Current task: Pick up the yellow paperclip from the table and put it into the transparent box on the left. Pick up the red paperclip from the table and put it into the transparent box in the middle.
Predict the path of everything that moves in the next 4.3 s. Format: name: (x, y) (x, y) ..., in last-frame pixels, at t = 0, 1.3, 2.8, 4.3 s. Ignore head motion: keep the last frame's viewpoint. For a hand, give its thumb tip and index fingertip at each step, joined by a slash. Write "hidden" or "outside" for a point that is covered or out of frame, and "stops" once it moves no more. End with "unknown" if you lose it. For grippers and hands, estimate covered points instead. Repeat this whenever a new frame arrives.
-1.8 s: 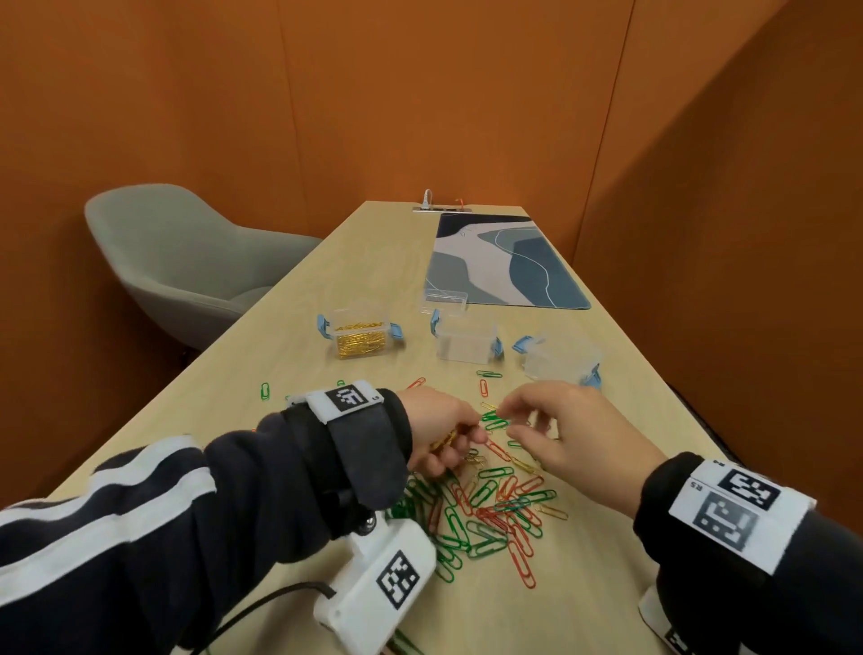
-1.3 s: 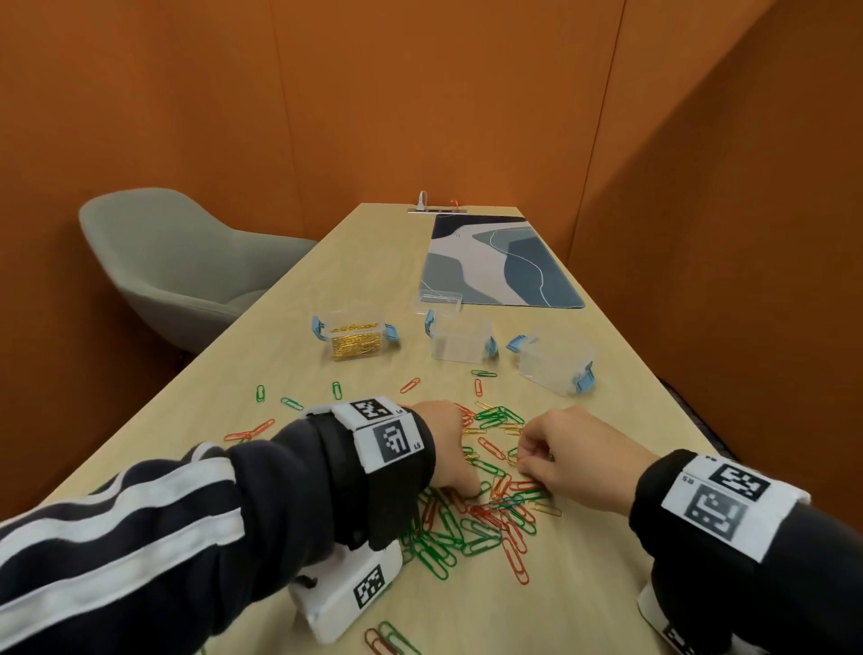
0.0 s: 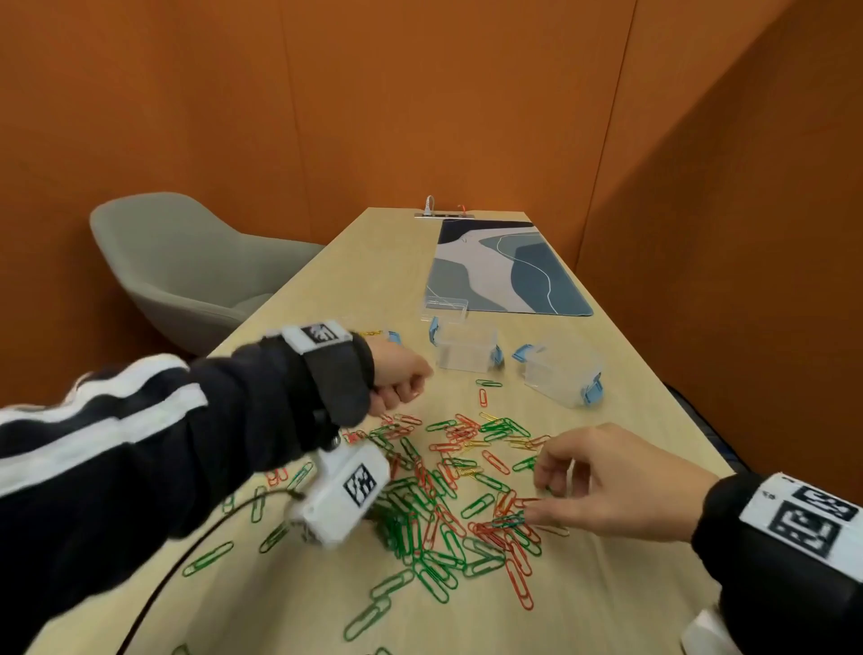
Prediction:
left hand: (431, 379)/(419, 388) (469, 480)/(481, 459) (519, 494)/(502, 484) (463, 373)/(464, 385)
right hand: (515, 514)/(530, 491) (528, 436)/(495, 442) (528, 493)/(552, 498) (535, 438)/(524, 421)

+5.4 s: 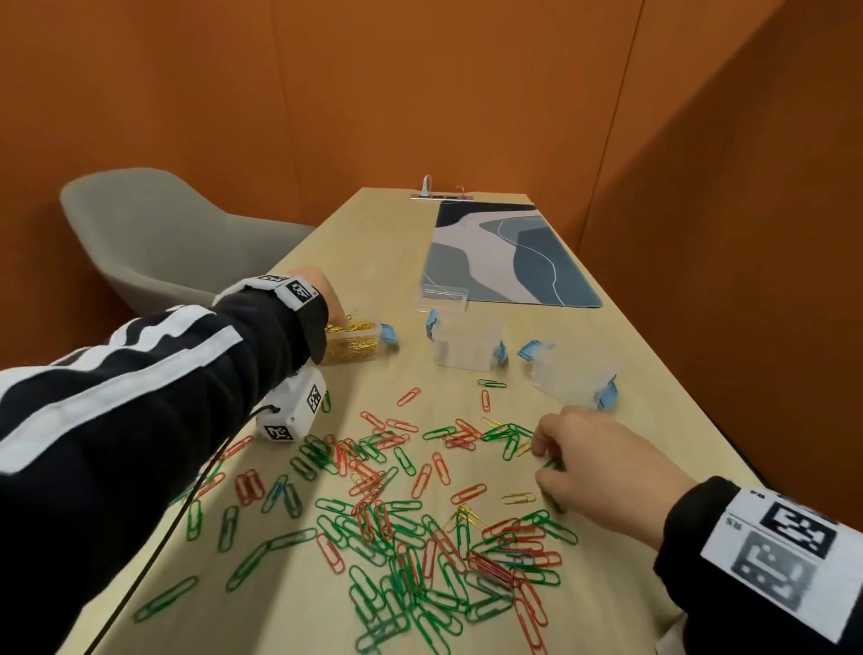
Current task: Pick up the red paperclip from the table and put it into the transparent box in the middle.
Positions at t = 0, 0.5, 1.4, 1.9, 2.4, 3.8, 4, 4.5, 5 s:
yellow paperclip: (518, 498) (518, 498) (518, 498) (518, 498) (518, 498) (510, 495) (509, 497) (499, 494) (490, 492)
left hand: (341, 321)/(325, 314) (362, 314)/(349, 316) (497, 421)/(496, 418) (432, 373)/(455, 382) (450, 422)/(447, 417) (432, 439)/(427, 436) (435, 407)/(415, 422) (428, 463)/(441, 486) (480, 511)/(460, 488)
right hand: (536, 452)/(523, 441) (535, 461)/(534, 451) (529, 443)/(518, 442) (540, 443)/(550, 457) (564, 428)/(553, 417) (512, 492)/(501, 482) (508, 494)/(514, 501) (477, 516)/(454, 516) (494, 476)/(484, 475)

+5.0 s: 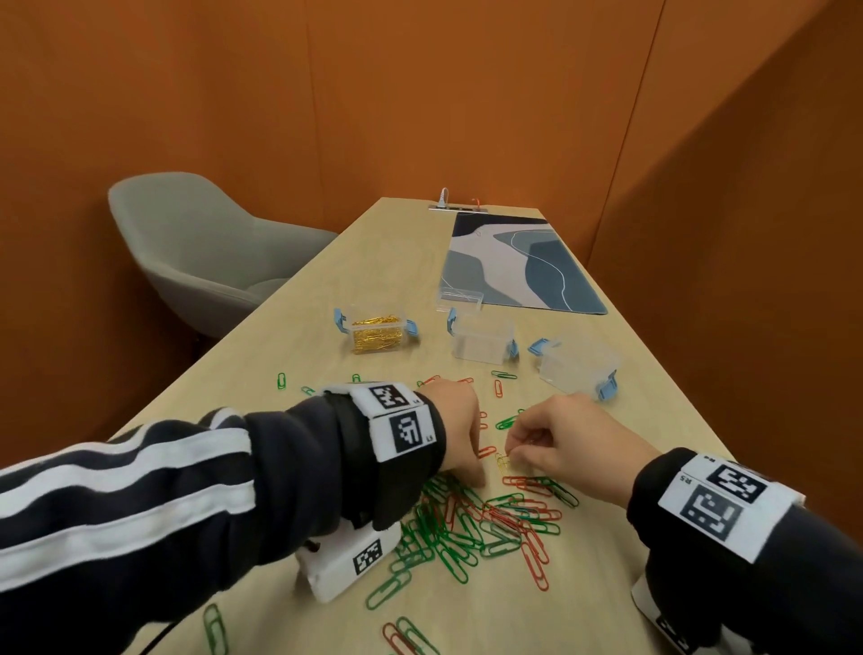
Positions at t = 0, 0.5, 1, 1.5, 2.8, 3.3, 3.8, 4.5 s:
yellow paperclip: (503, 461) (490, 463) (489, 465) (476, 468) hidden hidden hidden (424, 450)
left hand: (494, 475)/(476, 458) (446, 382)/(434, 381) (399, 445)/(390, 444) (398, 468)/(384, 461) (399, 397)/(399, 422) (401, 446)/(402, 443) (399, 443)/(399, 440) (438, 426)/(430, 422)
right hand: (507, 446)/(498, 447) (487, 464)/(479, 450) (486, 464)/(486, 452) (474, 470)/(475, 456) (424, 413)/(428, 419) (438, 457)/(439, 469) (444, 453)/(449, 453) (415, 423)/(411, 424)

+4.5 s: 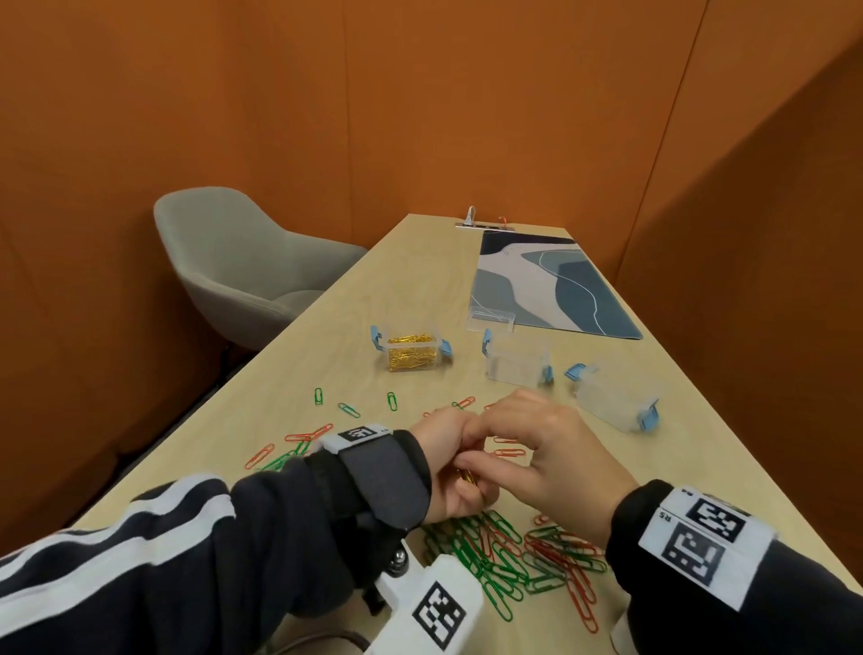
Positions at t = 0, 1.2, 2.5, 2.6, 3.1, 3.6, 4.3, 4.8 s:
pile of red and green paperclips: (506, 554) (506, 554) (453, 515) (451, 512) (450, 506) (452, 505) (456, 509) (452, 520)
left hand: (480, 451)/(475, 448) (387, 415)/(396, 403) (327, 458)/(293, 433) (352, 482)/(307, 458) (367, 403)/(322, 384) (461, 405)/(450, 385) (415, 539)/(446, 486) (428, 446)/(432, 435)
right hand: (464, 450)/(457, 449) (561, 459)/(545, 458) (533, 557)/(566, 450) (521, 514)/(557, 471) (554, 456)/(582, 440) (523, 428)/(522, 400) (468, 528)/(465, 472) (482, 465)/(468, 453)

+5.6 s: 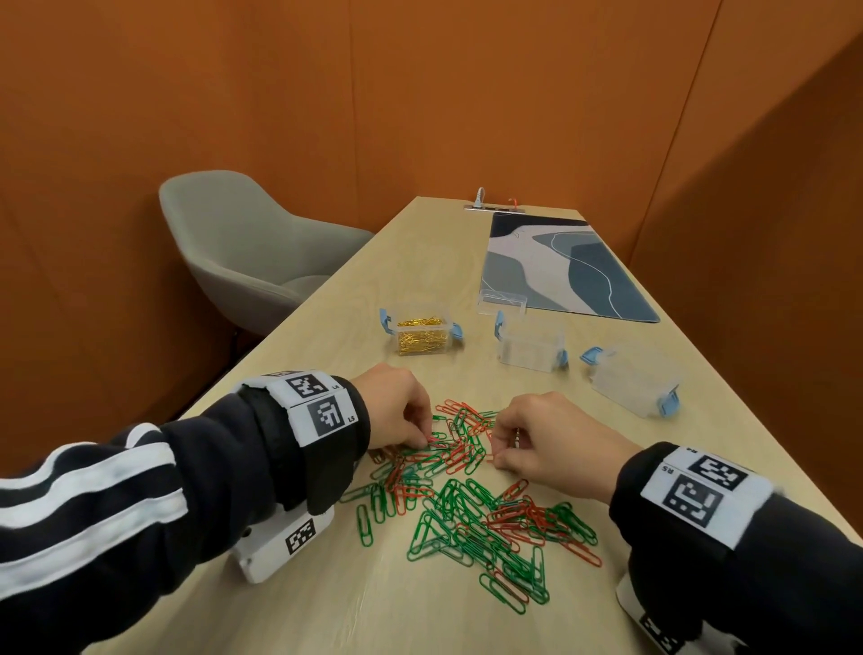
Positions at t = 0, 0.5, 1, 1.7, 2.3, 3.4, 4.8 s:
bunch of red paperclips: hidden (423, 385) (414, 380) (401, 375) hidden hidden hidden
left hand: (430, 435)/(431, 433) (414, 393)/(432, 406) (460, 418)/(464, 406) (409, 370)/(407, 372) (432, 421)/(425, 422) (463, 421)/(454, 428) (512, 450)/(518, 429)
right hand: (493, 451)/(490, 458) (525, 409)/(506, 416) (481, 420)/(479, 404) (485, 406)/(471, 398) (493, 408)/(495, 418) (501, 460)/(516, 449) (534, 407)/(524, 399)

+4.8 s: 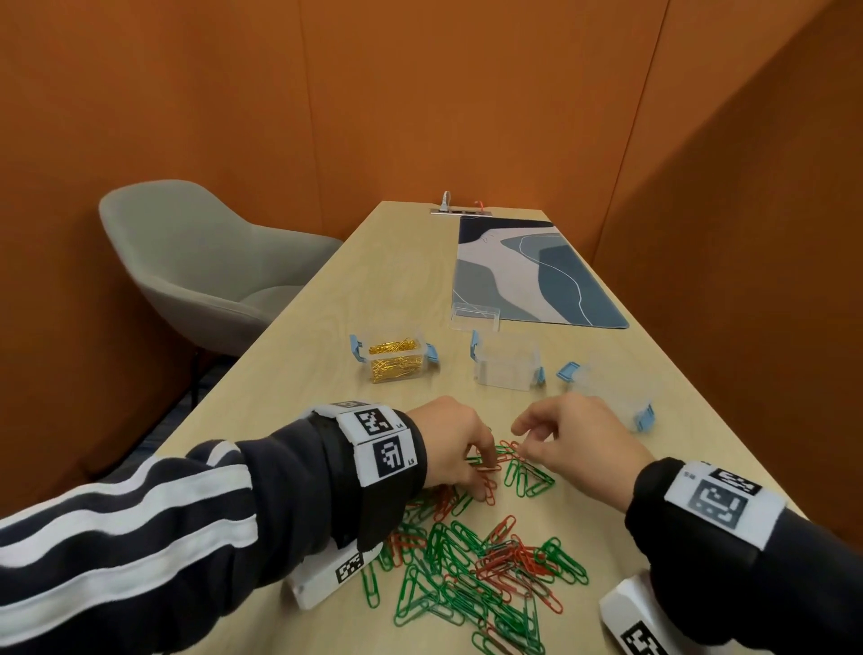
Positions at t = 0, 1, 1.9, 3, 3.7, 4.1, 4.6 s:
bunch of red paperclips: hidden (432, 400) hidden (507, 376) stops
red paperclip: hidden (519, 455) (515, 404) hidden hidden hidden hidden
left hand: (496, 486)/(500, 460) (465, 379)/(450, 400) (485, 405)/(483, 411) (492, 363)/(486, 371) (476, 465)/(482, 455) (490, 487)/(487, 473) (471, 477)/(489, 497)
right hand: (515, 437)/(505, 428) (532, 442)/(532, 454) (516, 411)/(514, 410) (513, 460)/(504, 452) (514, 443)/(510, 453) (498, 465)/(507, 475) (524, 565)/(512, 540)

